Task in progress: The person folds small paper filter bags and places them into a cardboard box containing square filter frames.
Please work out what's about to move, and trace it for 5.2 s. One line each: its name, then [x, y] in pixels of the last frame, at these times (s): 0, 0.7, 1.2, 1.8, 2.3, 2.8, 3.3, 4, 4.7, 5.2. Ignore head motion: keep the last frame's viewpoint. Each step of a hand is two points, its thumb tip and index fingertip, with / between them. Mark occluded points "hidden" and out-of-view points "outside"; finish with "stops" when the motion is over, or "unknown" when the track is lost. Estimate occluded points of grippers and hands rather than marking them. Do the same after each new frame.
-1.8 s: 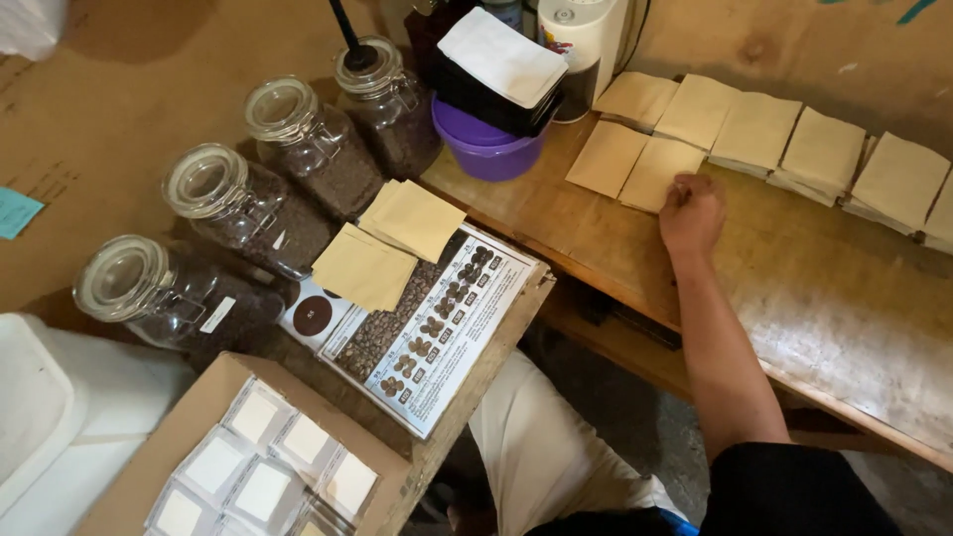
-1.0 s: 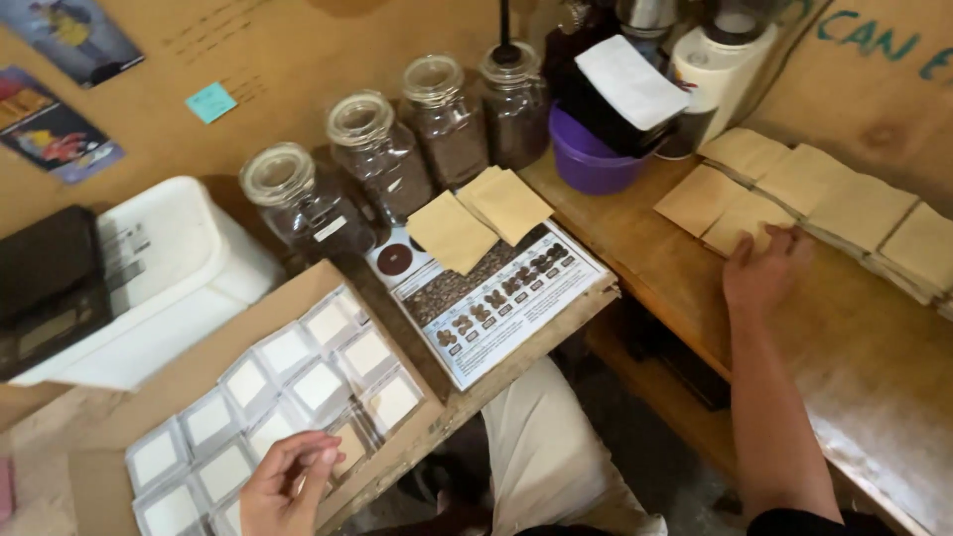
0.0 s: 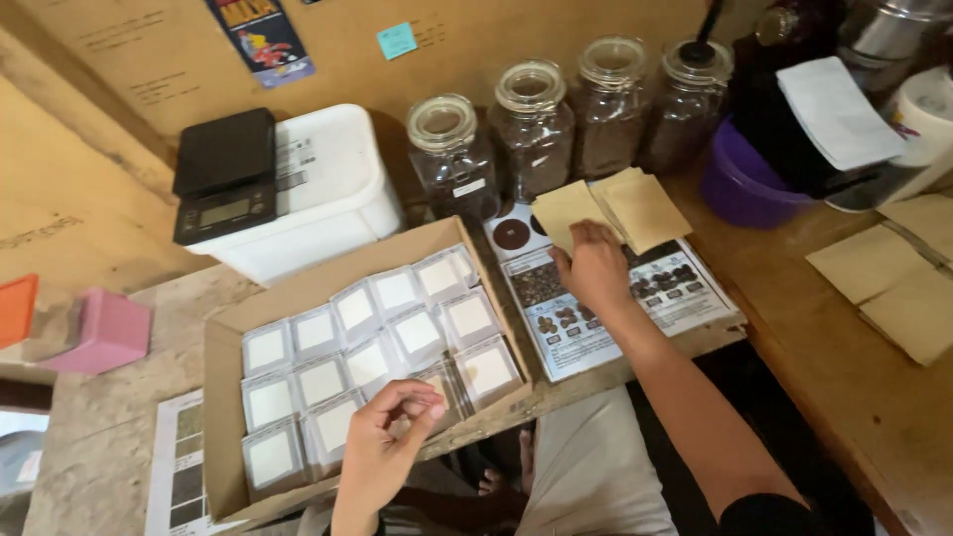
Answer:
tan paper pouch: [570, 216] [560, 218] [436, 375] [424, 361] [397, 374] [401, 378] [402, 380] [405, 383] [407, 380] [390, 358]
left hand: [440, 406]/[439, 396] [440, 408]/[436, 396] [405, 391]/[411, 375] [386, 375]/[390, 370] [422, 400]/[398, 393] [407, 409]/[406, 402] [407, 407]/[408, 402] [410, 407]/[413, 406] [405, 404]/[399, 418] [383, 402]/[387, 407]
right hand: [552, 250]/[574, 226] [584, 219]/[577, 203] [458, 353]/[440, 338] [443, 359]/[440, 346] [421, 387]/[393, 378] [423, 412]/[401, 386] [426, 413]/[406, 388] [428, 412]/[410, 390] [422, 387]/[411, 375] [415, 413]/[404, 411]

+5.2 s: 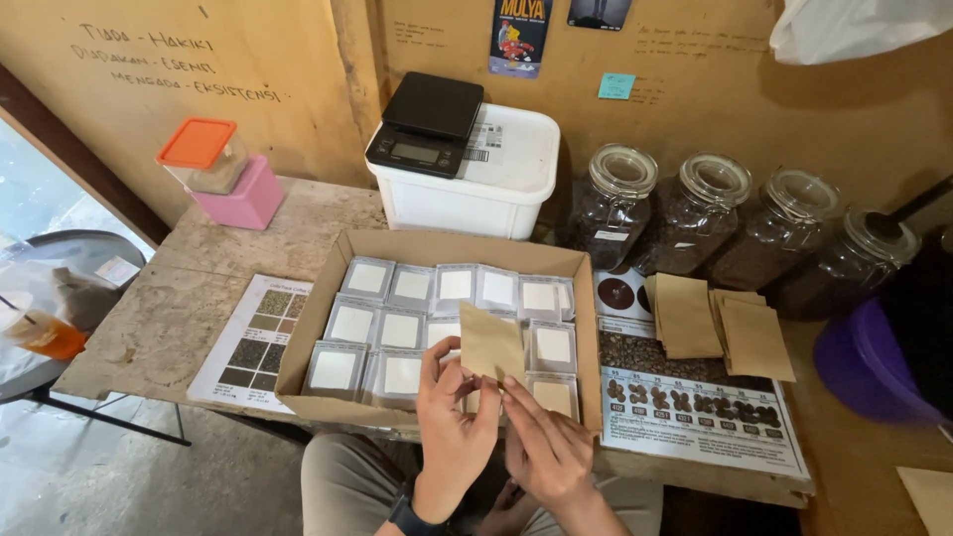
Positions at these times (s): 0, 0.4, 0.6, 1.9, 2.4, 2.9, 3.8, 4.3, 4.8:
tan paper pouch: [491, 344] [488, 348] [482, 348] [496, 359] [482, 357] [465, 385] [449, 378] [396, 348] [397, 347]
left hand: [486, 379]/[486, 385] [492, 380]/[492, 388] [494, 383]/[495, 388] [500, 386]/[506, 369] [481, 394]/[472, 338] [456, 364]/[443, 310] [426, 353]/[430, 312] [348, 332]/[371, 306] [344, 329]/[372, 306]
right hand: [512, 403]/[507, 397] [511, 413]/[510, 403] [514, 412]/[515, 396] [513, 410]/[505, 386] [513, 394]/[513, 401] [464, 432]/[462, 398] [467, 441]/[467, 406] [509, 349]/[506, 337] [502, 351]/[506, 356]

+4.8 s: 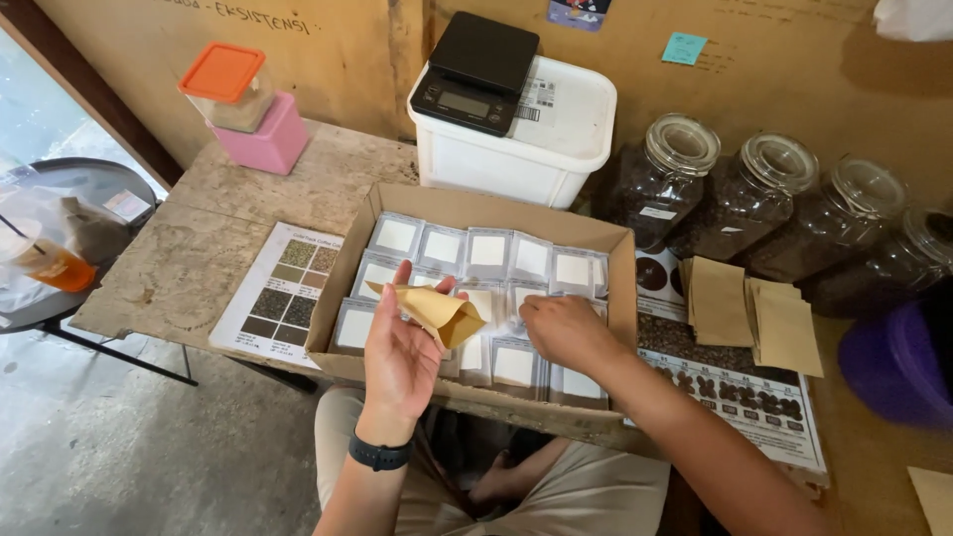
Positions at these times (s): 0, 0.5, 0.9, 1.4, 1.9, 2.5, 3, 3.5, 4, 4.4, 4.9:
tan paper pouch: [432, 311] [422, 309] [420, 310] [409, 309] [414, 311] [407, 319] [412, 337] [428, 346] [432, 350] [493, 342] [553, 366]
white square drip filter bag: [527, 304] [538, 288] [502, 354] [471, 349] [464, 346] [438, 351] [432, 373] hidden hidden hidden hidden
left hand: [381, 288]/[406, 266] [369, 289]/[403, 267] [368, 293]/[402, 269] [363, 299]/[397, 269] [374, 304]/[398, 267] [358, 314]/[389, 282] [368, 308]/[403, 296] [393, 314]/[422, 297] [406, 321]/[424, 302] [479, 353]/[475, 335] [531, 386]/[513, 346]
right hand: [532, 323]/[535, 327] [552, 281]/[546, 269] [495, 362]/[522, 366] [490, 357]/[497, 359] [489, 347]/[479, 349] [470, 344]/[454, 342] [455, 374]/[448, 360] [442, 403]/[469, 387] [447, 402]/[457, 385] [535, 359]/[529, 345] [596, 372]/[588, 365]

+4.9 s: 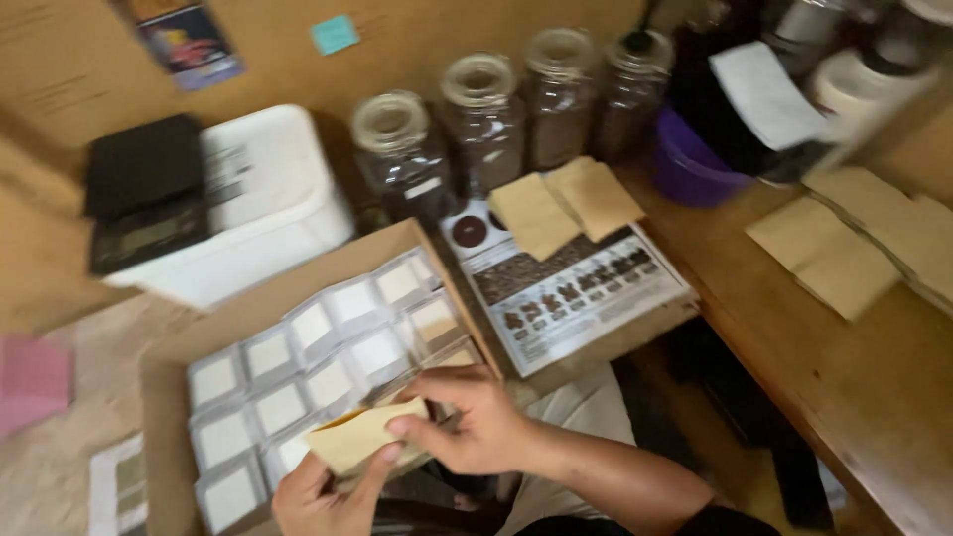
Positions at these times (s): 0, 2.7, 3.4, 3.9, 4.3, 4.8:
tan paper pouch: [368, 435] [788, 237] stops
tan paper pouch: [533, 216] [533, 216] [529, 210] [530, 219] [451, 334] [379, 384]
left hand: [393, 444]/[358, 418] [434, 389]/[416, 383] [478, 369]/[462, 362] [473, 375]/[460, 366] [411, 388]/[393, 354] [322, 439]/[340, 443]
right hand: [392, 422]/[393, 413] [803, 241]/[812, 231] [535, 264]/[538, 219] [559, 238]/[551, 226] [495, 294]/[487, 292] [409, 375]/[405, 348]

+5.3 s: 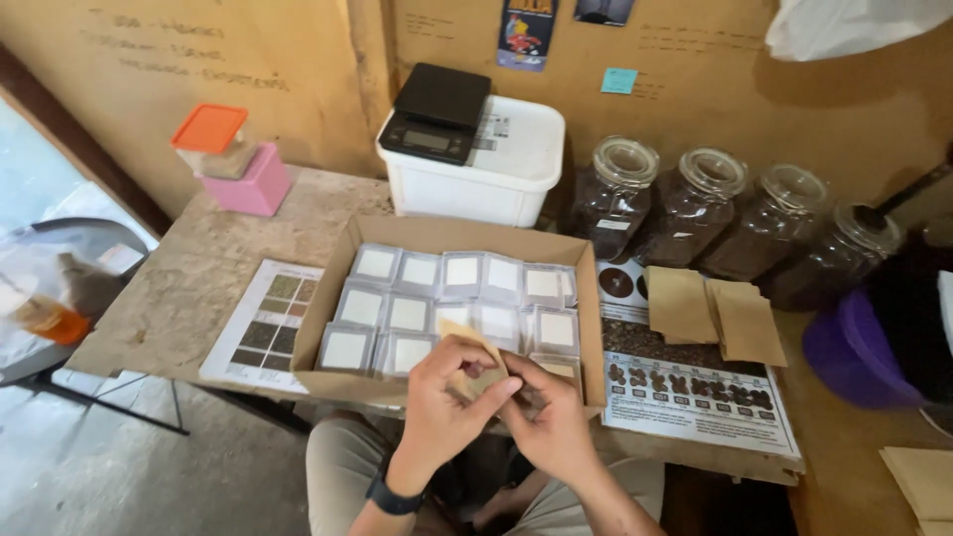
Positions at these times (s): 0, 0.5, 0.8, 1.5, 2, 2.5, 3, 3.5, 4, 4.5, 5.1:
tan paper pouch: [476, 357] [469, 361] [472, 356] [474, 329] [452, 352] [455, 351] [461, 354] [390, 328] stops
white square drip filter bag: [499, 323] [499, 323] [499, 323] [499, 323] [499, 323] [499, 323] [499, 323] [499, 323] [496, 322] [501, 297] [491, 318]
left hand: [515, 379]/[495, 368] [492, 389]/[493, 389] [497, 379]/[494, 386] [502, 348]/[504, 350] [435, 320]/[435, 286] [455, 329]/[432, 280] [459, 333]/[445, 287] [347, 305]/[369, 290] stops
right hand: [498, 389]/[490, 352] [499, 406]/[492, 371] [509, 390]/[498, 373] [513, 364]/[513, 350] [498, 383]/[487, 387] [482, 399]/[474, 384] [477, 395]/[481, 392] [510, 330]/[498, 320] [490, 346]/[491, 334] [520, 290]/[512, 278] [493, 321]/[496, 304]

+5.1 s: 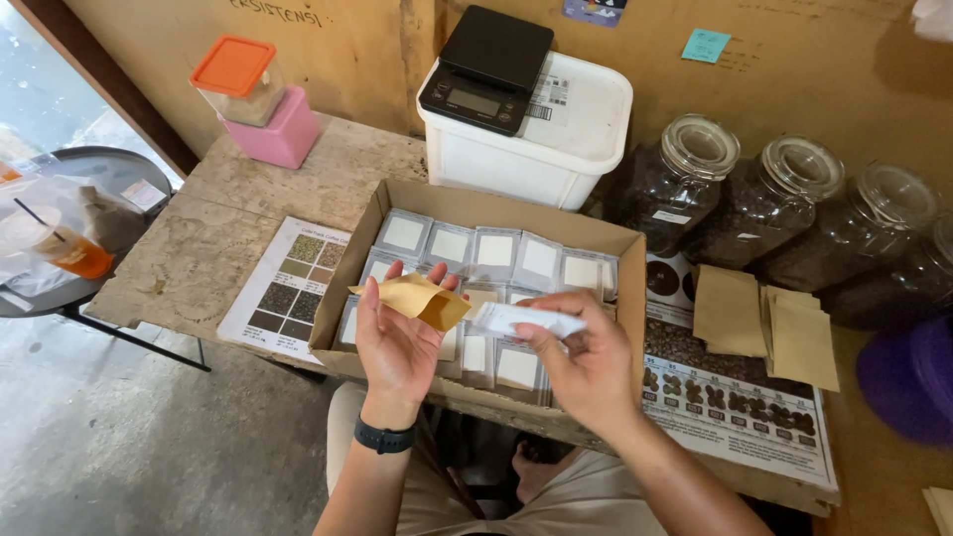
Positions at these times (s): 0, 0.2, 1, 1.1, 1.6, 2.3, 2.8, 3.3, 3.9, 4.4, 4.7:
tan paper pouch: [418, 301] [416, 299] [408, 299] [408, 298] [410, 302] [423, 316] [442, 325] [459, 345] [520, 349] [581, 381] [634, 417]
white square drip filter bag: [527, 320] [499, 336] [468, 333] [467, 333] [452, 330] [450, 347] [468, 363] hidden hidden hidden hidden
left hand: [366, 282]/[398, 267] [365, 283]/[398, 267] [365, 289]/[389, 264] [366, 288]/[389, 264] [369, 290]/[396, 268] [379, 300]/[418, 279] [399, 313]/[437, 288] [429, 330]/[451, 285] [491, 361]/[485, 305] [568, 419]/[564, 384] [608, 439]/[601, 423]
right hand: [531, 329]/[537, 311] [491, 338]/[497, 329] [482, 335]/[473, 336] [481, 335]/[472, 335] [475, 333]/[467, 325] [449, 381]/[460, 332] [470, 396]/[478, 351] [470, 402]/[481, 369] [567, 378]/[548, 366] [633, 397]/[633, 383] [699, 445]/[670, 427]

